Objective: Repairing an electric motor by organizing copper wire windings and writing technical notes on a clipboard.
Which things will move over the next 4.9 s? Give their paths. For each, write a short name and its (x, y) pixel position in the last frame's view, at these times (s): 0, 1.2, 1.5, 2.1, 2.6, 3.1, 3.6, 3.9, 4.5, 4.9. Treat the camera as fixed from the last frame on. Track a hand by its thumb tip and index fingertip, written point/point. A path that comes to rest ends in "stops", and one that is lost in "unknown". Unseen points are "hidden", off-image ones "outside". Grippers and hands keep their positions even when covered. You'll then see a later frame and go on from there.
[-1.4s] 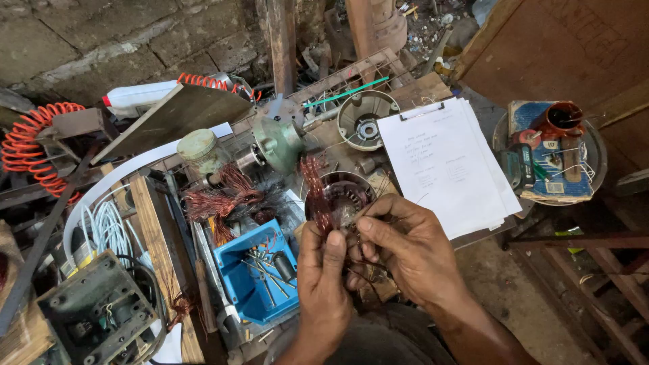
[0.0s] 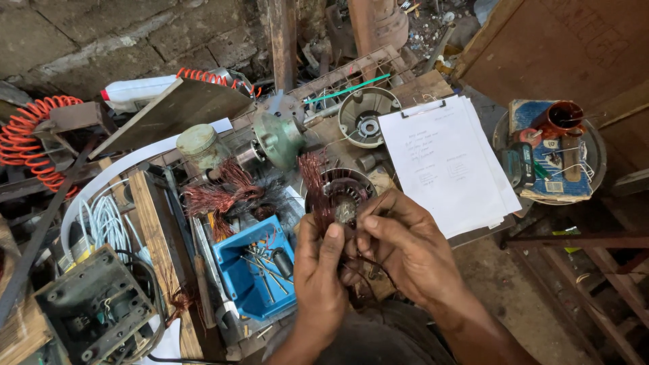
bundle of copper winding wire: (321, 208) (329, 205) (331, 206) (340, 209) (332, 207) (344, 211) (338, 210) (317, 211) (330, 210) (317, 213)
left hand: (336, 229)/(342, 222) (339, 229)/(347, 223) (338, 230)/(338, 224) (349, 232)/(353, 227) (342, 228)/(345, 226) (355, 233)/(356, 231) (348, 231)/(355, 228) (350, 234)/(350, 235) (353, 239)/(351, 238) (346, 237)/(343, 240)
right hand: (370, 224)/(367, 216) (378, 215)/(377, 213) (379, 216)/(378, 217) (363, 225)/(366, 218) (374, 222)/(374, 219) (368, 224)/(367, 213) (368, 220)/(368, 217) (381, 219)/(380, 219) (396, 227)/(397, 221) (373, 256)/(349, 226)

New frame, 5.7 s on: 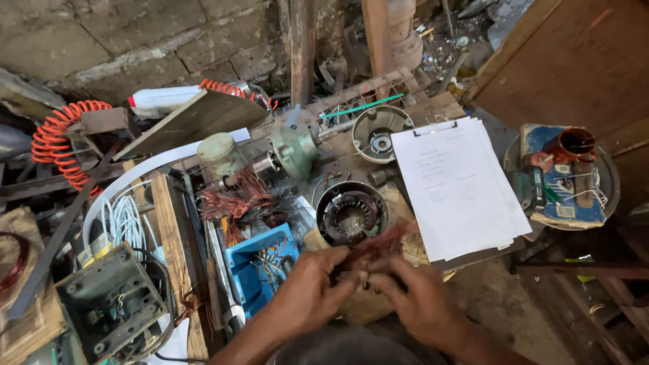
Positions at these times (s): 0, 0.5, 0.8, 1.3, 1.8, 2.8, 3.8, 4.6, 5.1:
bundle of copper winding wire: (355, 253) (354, 257) (346, 251) (347, 253) (335, 244) (376, 227) (366, 219) (363, 220) (355, 220)
left hand: (355, 282)/(356, 279) (351, 279)/(363, 267) (349, 281)/(360, 270) (355, 281)/(362, 276) (348, 270)/(348, 267) (382, 252)/(386, 243) (374, 243)/(376, 239) (370, 243)/(370, 240) (364, 242)/(369, 238)
right hand: (380, 276)/(373, 286) (376, 279)/(375, 275) (371, 284)/(372, 272) (375, 282)/(381, 295) (372, 275)/(376, 281) (389, 246)/(386, 236) (393, 233)/(394, 227) (396, 230)/(397, 218) (403, 221)/(398, 216)

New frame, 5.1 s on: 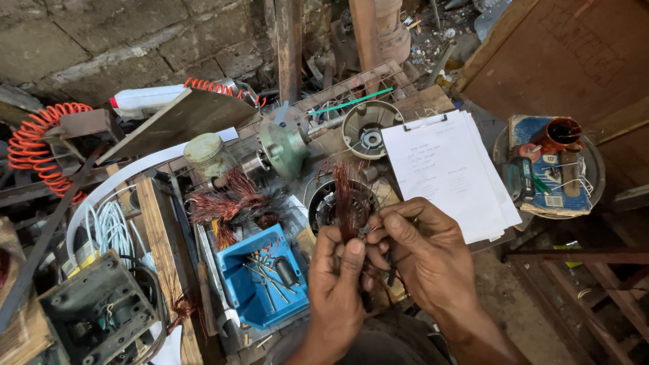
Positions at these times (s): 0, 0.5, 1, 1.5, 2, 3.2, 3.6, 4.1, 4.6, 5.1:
right hand: (395, 222)/(390, 216) (389, 228)/(392, 224) (380, 233)/(378, 216) (382, 229)/(385, 220) (381, 226)/(381, 218) (383, 229)/(391, 221) (375, 226)/(377, 217) (380, 226)/(378, 208) (379, 221)/(380, 213) (384, 226)/(373, 220)

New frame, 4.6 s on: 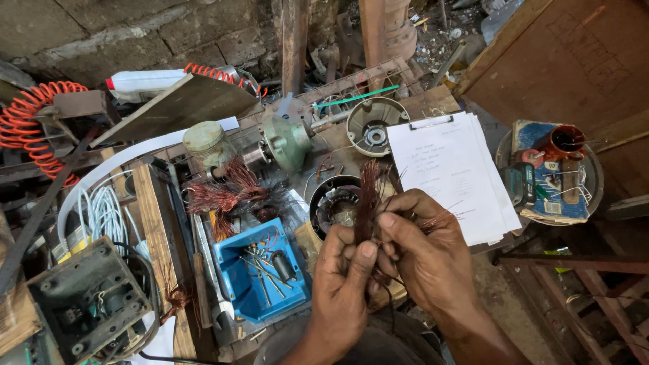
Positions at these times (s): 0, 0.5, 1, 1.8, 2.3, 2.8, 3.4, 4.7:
left hand: (370, 247)/(372, 245) (369, 251)/(375, 247) (365, 251)/(371, 245) (364, 248)/(367, 244) (364, 248)/(368, 246) (364, 247)/(365, 233) (368, 248)/(372, 235) (370, 252)/(371, 247)
right hand: (387, 221)/(388, 212) (392, 226)/(381, 219) (391, 222)/(384, 222) (384, 223)/(384, 216) (382, 223)/(385, 214) (389, 222)/(386, 216) (389, 225)/(386, 220) (393, 242)/(385, 261)

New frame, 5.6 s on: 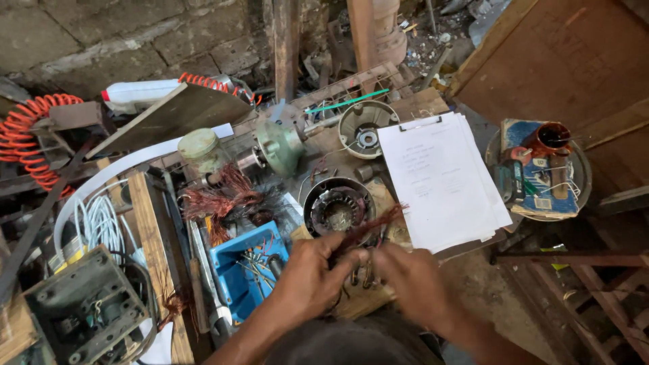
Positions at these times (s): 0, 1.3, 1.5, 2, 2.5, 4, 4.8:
bundle of copper winding wire: (354, 236) (348, 239) (349, 242) (340, 238) (323, 232) (318, 225) (354, 226)
left hand: (360, 258)/(363, 255) (359, 265)/(360, 267) (360, 262)/(363, 258) (352, 257)/(358, 242) (344, 254)/(345, 256) (342, 244)/(339, 254) (352, 248)/(367, 250)
right hand: (378, 259)/(387, 269) (378, 273)/(378, 271) (380, 265)/(379, 285) (373, 271)/(372, 272) (379, 257)/(387, 276) (386, 255)/(383, 246) (356, 216)/(355, 202)

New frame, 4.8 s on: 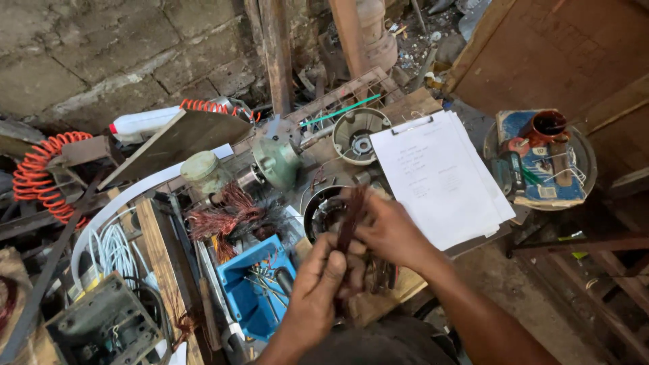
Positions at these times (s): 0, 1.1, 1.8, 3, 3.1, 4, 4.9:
left hand: (342, 253)/(359, 254) (359, 248)/(357, 242) (350, 245)/(353, 242) (349, 243)/(351, 240) (349, 243)/(350, 242) stops
right hand: (351, 222)/(349, 208) (368, 238)/(370, 234) (369, 236)/(372, 226) (368, 232)/(367, 219) (364, 232)/(363, 216) (362, 228)/(365, 220) (364, 233)/(365, 227)

